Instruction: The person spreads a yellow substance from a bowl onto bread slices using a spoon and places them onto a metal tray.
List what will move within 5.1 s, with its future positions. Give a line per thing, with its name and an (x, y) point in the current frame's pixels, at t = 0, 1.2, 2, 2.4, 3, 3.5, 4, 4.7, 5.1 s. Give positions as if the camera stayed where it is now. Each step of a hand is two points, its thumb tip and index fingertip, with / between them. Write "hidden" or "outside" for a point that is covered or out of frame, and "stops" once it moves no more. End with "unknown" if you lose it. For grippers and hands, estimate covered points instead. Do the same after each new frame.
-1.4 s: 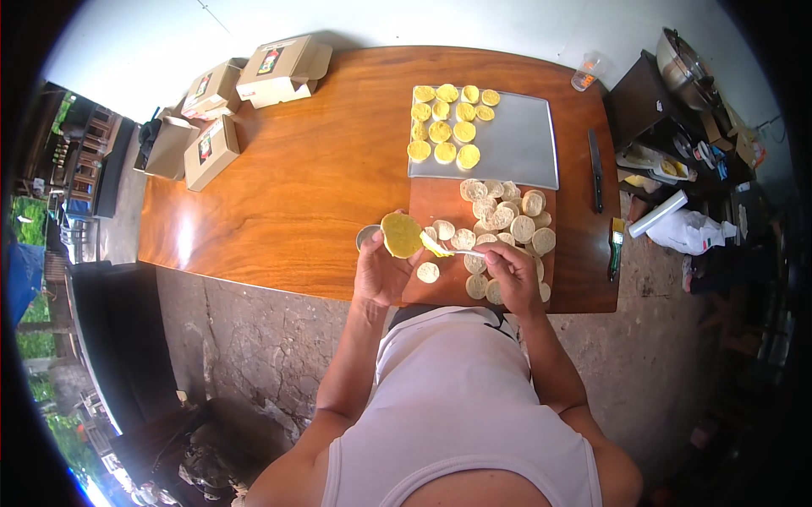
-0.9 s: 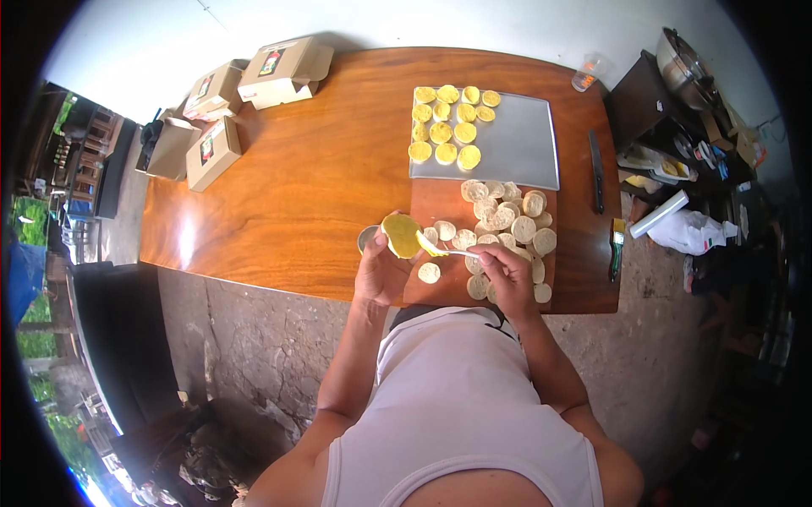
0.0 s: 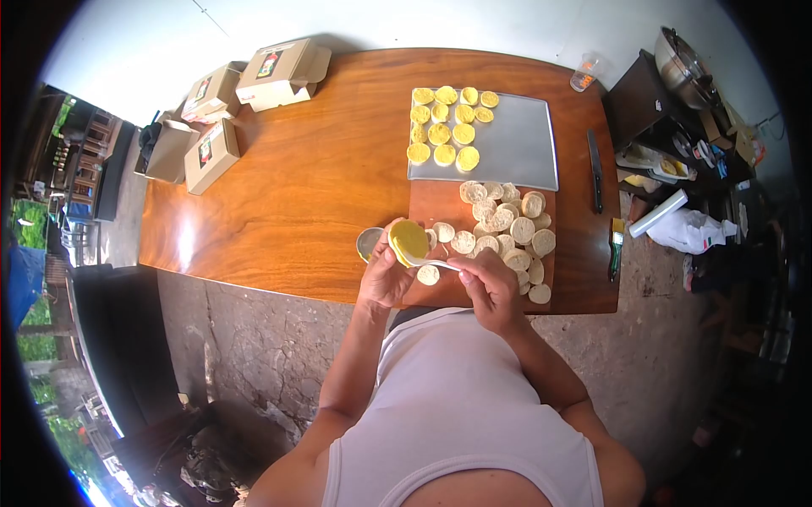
white plastic fork: (430, 262) (436, 246) (437, 244) (467, 226) (551, 221) (586, 224) (598, 228) (591, 212) (548, 206)
round bread slice: (409, 241) (407, 237) (412, 240) (409, 230) (428, 218) (488, 148) (489, 135) stops
left hand: (386, 250)/(402, 218) (388, 246)/(400, 214) (396, 249)/(407, 218) (387, 233)/(410, 214) (409, 222)/(423, 213) (471, 147)/(483, 146) (472, 141)/(487, 142) (501, 148)/(511, 154) (394, 378)/(391, 377)
right hand: (464, 270)/(455, 259) (471, 253)/(457, 248) (472, 252)/(459, 246) (496, 239)/(483, 232) (565, 240)/(557, 232) (599, 245)/(590, 236) (609, 246)/(603, 238) (603, 230)/(595, 223) (565, 223)/(555, 218)

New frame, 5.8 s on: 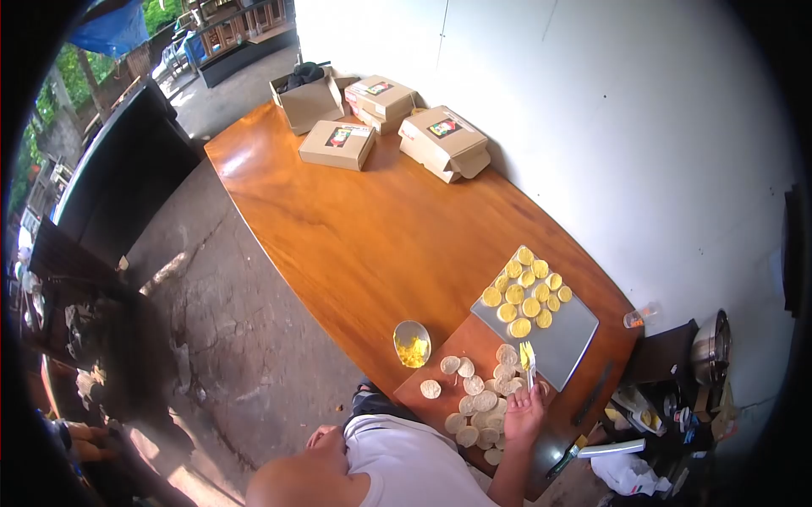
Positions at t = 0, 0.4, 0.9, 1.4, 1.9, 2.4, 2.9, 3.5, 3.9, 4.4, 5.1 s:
white plastic fork: (530, 366) (541, 378) (561, 412) (564, 424) (563, 426) (558, 424) (526, 401) (484, 383) (484, 388) (487, 399) (429, 354)
round bread slice: (468, 406) (468, 406) (468, 406) (468, 406) (468, 406) (470, 403) (472, 389) (472, 375) (470, 374) (453, 365) (377, 354)
left hand: (350, 421)/(346, 420) (366, 399)/(364, 396) (448, 361)/(450, 357) (452, 373)/(459, 359) (471, 408)/(462, 396) (474, 414)/(465, 400) (478, 379)/(490, 375) (466, 362)/(487, 354) (467, 362)/(485, 354) (445, 352)/(464, 345) (368, 339)/(382, 338)
right hand: (537, 386)/(535, 384) (545, 399)/(543, 393) (560, 432)/(558, 421) (562, 445)/(561, 433) (561, 446)/(560, 436) (557, 444)/(555, 434) (534, 421)/(530, 413) (491, 408)/(494, 393) (497, 417)/(497, 399) (505, 420)/(504, 407) (442, 364)/(442, 360)

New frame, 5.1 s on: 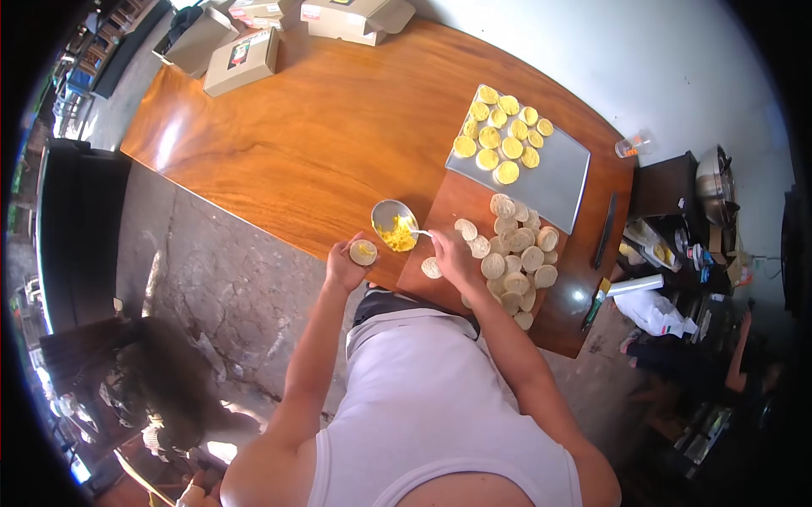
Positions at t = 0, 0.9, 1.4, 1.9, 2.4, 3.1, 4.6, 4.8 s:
white plastic fork: (416, 232) (407, 248) (425, 240) (459, 248) (490, 254) (512, 240) (501, 261) (510, 266)
round bread slice: (363, 252) (375, 253) (371, 255) (430, 231) (465, 229) (484, 228) (473, 236) (467, 238)
left hand: (346, 240)/(361, 233) (353, 238)/(372, 235) (351, 241)/(369, 235) (415, 230)/(433, 205) (464, 228)/(470, 203) (483, 224)/(493, 205) (471, 239)/(481, 215) (461, 238)/(474, 217)
right hand: (434, 239)/(432, 234) (424, 249)/(419, 246) (447, 248)/(439, 247) (486, 274)/(482, 259) (515, 281)/(512, 262) (535, 271)/(532, 256) (523, 290)/(520, 274) (540, 292)/(537, 276)

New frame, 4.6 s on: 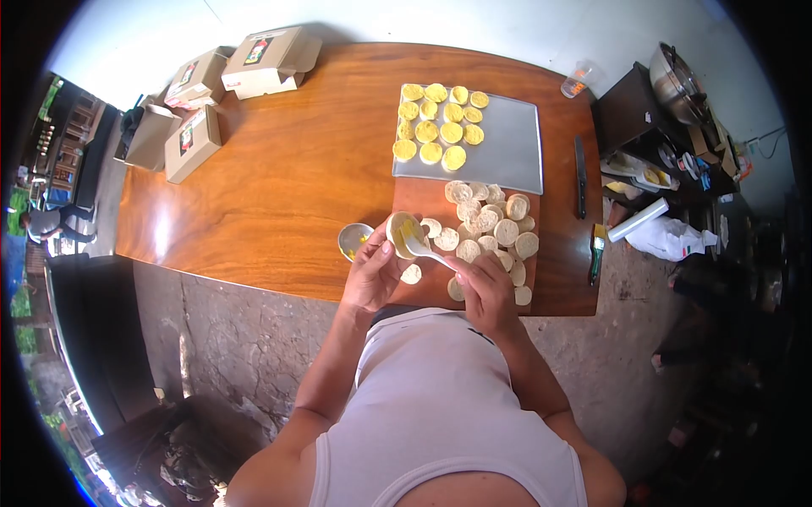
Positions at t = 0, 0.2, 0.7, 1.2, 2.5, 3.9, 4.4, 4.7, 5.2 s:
white plastic fork: (426, 251) (439, 253) (425, 256) (440, 266) (439, 267) (439, 274) (444, 269) (466, 272) (459, 260)
round bread slice: (405, 236) (400, 240) (402, 240) (396, 242) (407, 259) (410, 267) (414, 270) (414, 271) (406, 260)
left hand: (389, 241)/(402, 213) (379, 243)/(397, 218) (387, 246)/(400, 215) (377, 247)/(396, 216) (380, 258)/(409, 232) (389, 266)/(409, 236) (393, 269)/(415, 239) (390, 273)/(413, 243) (386, 265)/(400, 238)
right hand: (462, 272)/(450, 257) (482, 268)/(472, 253) (461, 282)/(451, 263) (486, 283)/(475, 266) (462, 269)/(454, 275) (478, 291)/(474, 282) (479, 286)/(477, 279) (507, 282)/(503, 276) (500, 279)/(497, 271)

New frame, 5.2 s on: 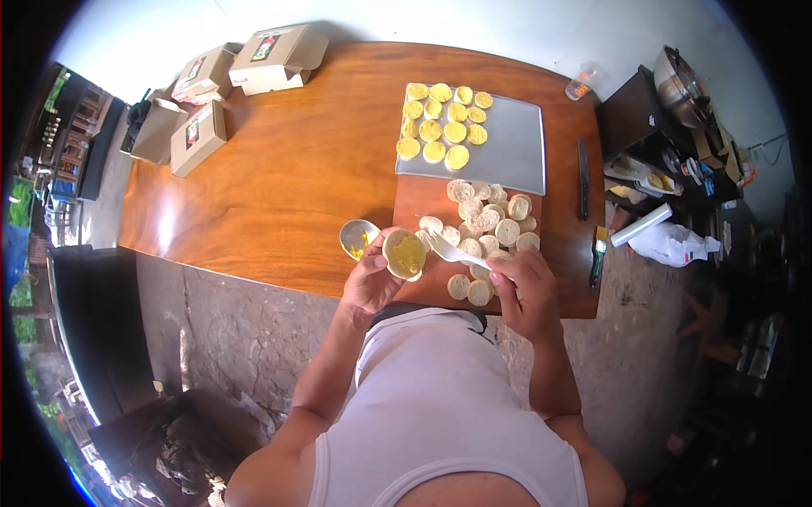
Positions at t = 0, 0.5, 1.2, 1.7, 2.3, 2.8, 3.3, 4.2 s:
white plastic fork: (457, 253) (438, 259) (452, 267) (445, 262) (377, 248) (376, 254) (368, 249) (352, 233)
round bread slice: (405, 253) (404, 242) (399, 240) (396, 246) (320, 275) (326, 280) (322, 264) (303, 296)
left hand: (384, 258)/(400, 232) (383, 248)/(402, 216) (378, 250)/(394, 213) (374, 254)/(393, 220) (305, 282)/(313, 262) (314, 285)/(322, 270) (309, 271)/(317, 256) (294, 306)/(298, 291)
right hand: (497, 273)/(494, 265) (477, 280)/(474, 271) (490, 283)/(486, 277) (482, 278)/(478, 273) (393, 243)/(393, 242) (388, 246)/(390, 246) (380, 245)/(382, 245) (356, 220)/(357, 221)

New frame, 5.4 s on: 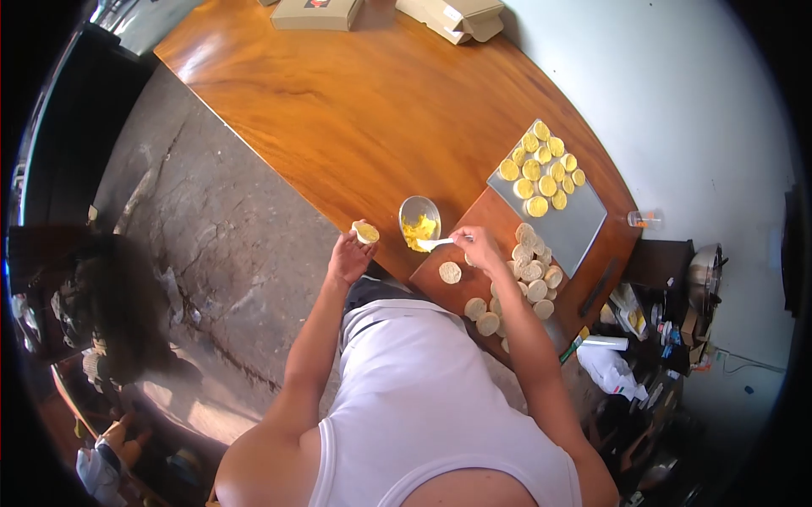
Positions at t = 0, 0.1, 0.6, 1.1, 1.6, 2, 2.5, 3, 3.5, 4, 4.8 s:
round bread slice: (365, 232) (372, 231) (386, 207) (390, 217) (393, 215) (396, 212) (395, 212) (390, 210) (392, 213) (392, 214) (381, 204)
left hand: (352, 232)/(363, 221) (358, 229)/(371, 221) (370, 206)/(382, 195) (378, 214)/(388, 206) (381, 213)/(390, 204) (384, 209)/(392, 200) (383, 210)/(391, 202) (377, 208)/(387, 200) (378, 210)/(389, 202) (379, 211)/(387, 203) (369, 204)/(378, 194)
right hand: (454, 238)/(454, 239) (453, 245)/(450, 247) (453, 251)/(450, 254) (446, 252)/(442, 253) (444, 249)/(439, 250) (443, 249)/(442, 250) (443, 251)/(443, 252) (444, 251)/(444, 252) (446, 245)/(442, 248) (440, 243)/(438, 243) (454, 238)/(452, 240)

